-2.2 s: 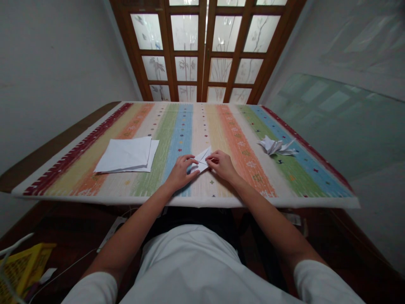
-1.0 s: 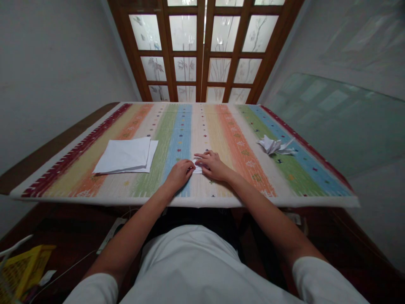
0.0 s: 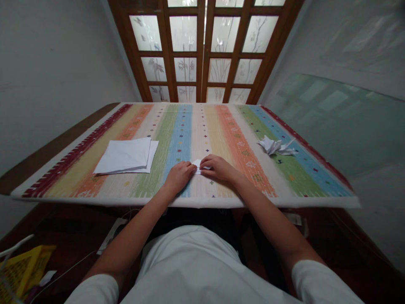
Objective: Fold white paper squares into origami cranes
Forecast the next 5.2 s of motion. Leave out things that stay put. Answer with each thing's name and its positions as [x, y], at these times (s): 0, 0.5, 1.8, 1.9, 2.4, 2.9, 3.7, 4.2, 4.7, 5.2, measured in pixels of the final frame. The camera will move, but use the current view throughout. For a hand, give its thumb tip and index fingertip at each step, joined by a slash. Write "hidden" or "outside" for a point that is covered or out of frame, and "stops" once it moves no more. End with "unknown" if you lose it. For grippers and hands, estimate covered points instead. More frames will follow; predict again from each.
white origami crane: [197, 166] [198, 166] [191, 157] [192, 156] [195, 170] [196, 177] [195, 165] [196, 168] [201, 176] [199, 177]
left hand: [192, 170]/[194, 174] [196, 170]/[195, 172] [189, 157]/[186, 155] [189, 156]/[187, 156] [199, 166]/[198, 166] [199, 167]/[199, 172] [195, 161]/[193, 164] [197, 165]/[193, 163] [199, 172]/[200, 170] [197, 172]/[200, 175]
right hand: [201, 171]/[199, 172] [201, 166]/[199, 169] [208, 153]/[207, 152] [210, 153]/[212, 151] [203, 162]/[203, 160] [202, 168]/[197, 165] [197, 171]/[197, 169] [199, 168]/[200, 162] [201, 168]/[202, 168] [201, 173]/[200, 175]

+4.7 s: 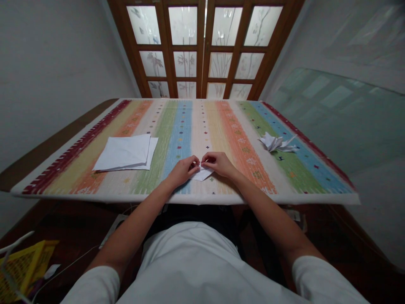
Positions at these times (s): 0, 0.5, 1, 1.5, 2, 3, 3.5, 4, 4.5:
white origami crane: [201, 173] [199, 173] [198, 171] [198, 170] [199, 171] [200, 170] [202, 161] [198, 160] [197, 160]
left hand: [199, 169]/[200, 167] [197, 169]/[200, 172] [196, 174]/[196, 173] [195, 171]/[197, 173] [195, 171]/[197, 171] [198, 173]/[197, 173] [197, 163]/[196, 163] [197, 163]/[192, 155] [192, 166]/[195, 158]
right hand: [201, 165]/[202, 165] [201, 170]/[200, 172] [201, 174]/[201, 175] [201, 171]/[199, 171] [201, 174]/[198, 171] [203, 171]/[202, 174] [212, 147]/[214, 147] [200, 161]/[207, 156] [201, 165]/[199, 160]

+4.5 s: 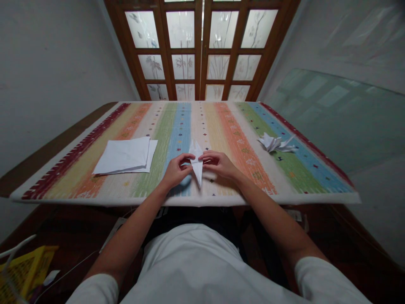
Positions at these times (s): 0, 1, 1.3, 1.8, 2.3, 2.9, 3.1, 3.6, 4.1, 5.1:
left hand: [192, 168]/[194, 160] [193, 160]/[194, 164] [195, 159]/[192, 166] [197, 163]/[197, 159] [199, 165]/[190, 158] [199, 165]/[198, 163] [199, 164]/[199, 162] [198, 166]/[198, 163] [200, 167]/[198, 165] [195, 162]/[192, 159]

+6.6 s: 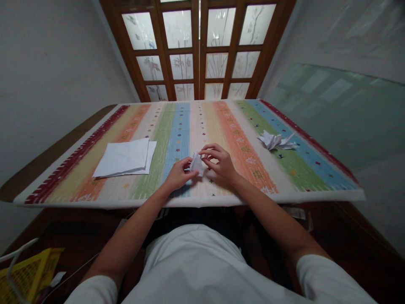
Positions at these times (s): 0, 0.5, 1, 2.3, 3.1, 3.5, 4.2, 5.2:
left hand: [199, 172]/[197, 166] [199, 172]/[198, 167] [199, 173]/[200, 169] [200, 167]/[199, 162] [190, 162]/[187, 153] [190, 158]/[185, 159] [188, 165]/[188, 161] [194, 163]/[193, 162]
right hand: [202, 158]/[199, 155] [201, 160]/[202, 161] [202, 162]/[204, 162] [199, 160]/[204, 158] [200, 160]/[200, 159] [200, 161]/[201, 158] [199, 165]/[198, 161] [201, 161]/[203, 160]

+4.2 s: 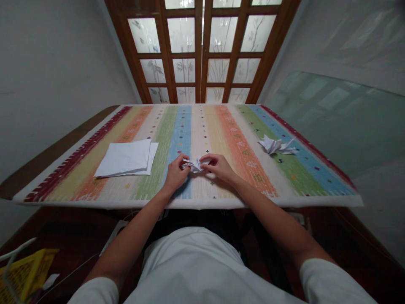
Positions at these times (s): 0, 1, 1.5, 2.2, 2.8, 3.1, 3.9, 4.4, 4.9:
white origami crane: [195, 165] [198, 166] [199, 162] [199, 159] [204, 157] [204, 157] [286, 159] [303, 163] [303, 163]
white paper square: [126, 158] [126, 158] [126, 158] [126, 158] [126, 158] [126, 158] [125, 156] [141, 149] [196, 163]
left hand: [189, 167]/[189, 163] [195, 165]/[194, 164] [196, 168]/[192, 160] [191, 161]/[188, 156] [190, 165]/[192, 158] [192, 164]/[194, 153] [137, 171]/[143, 159] [152, 159]/[156, 158] [202, 190]/[212, 175]
right hand: [200, 167]/[199, 163] [202, 164]/[204, 162] [207, 159]/[209, 157] [208, 159]/[209, 153] [213, 156]/[214, 153] [214, 155]/[215, 151] [299, 156]/[295, 158] [275, 147]/[271, 143] [217, 176]/[209, 176]

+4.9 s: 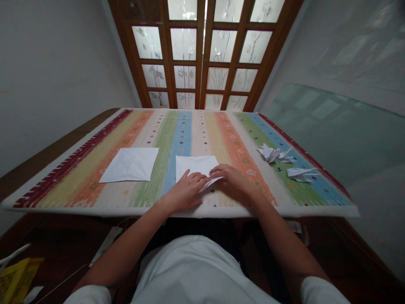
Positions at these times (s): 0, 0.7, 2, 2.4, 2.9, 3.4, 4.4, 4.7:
white paper square: [197, 170] [203, 171] [198, 169] [203, 174] [200, 167] [198, 174] [203, 171] [207, 177]
left hand: [201, 197]/[212, 182] [183, 175]/[184, 157] [198, 180]/[201, 180] [205, 188]/[202, 181] [191, 164]/[189, 162] [190, 174]/[191, 167] [195, 179]/[196, 171] [196, 180]/[198, 173]
right hand: [216, 182]/[209, 182] [216, 172]/[215, 165] [210, 175]/[210, 171] [212, 168]/[210, 168] [218, 167]/[212, 155] [208, 184]/[208, 183] [208, 179]/[209, 171] [209, 171]/[207, 168]

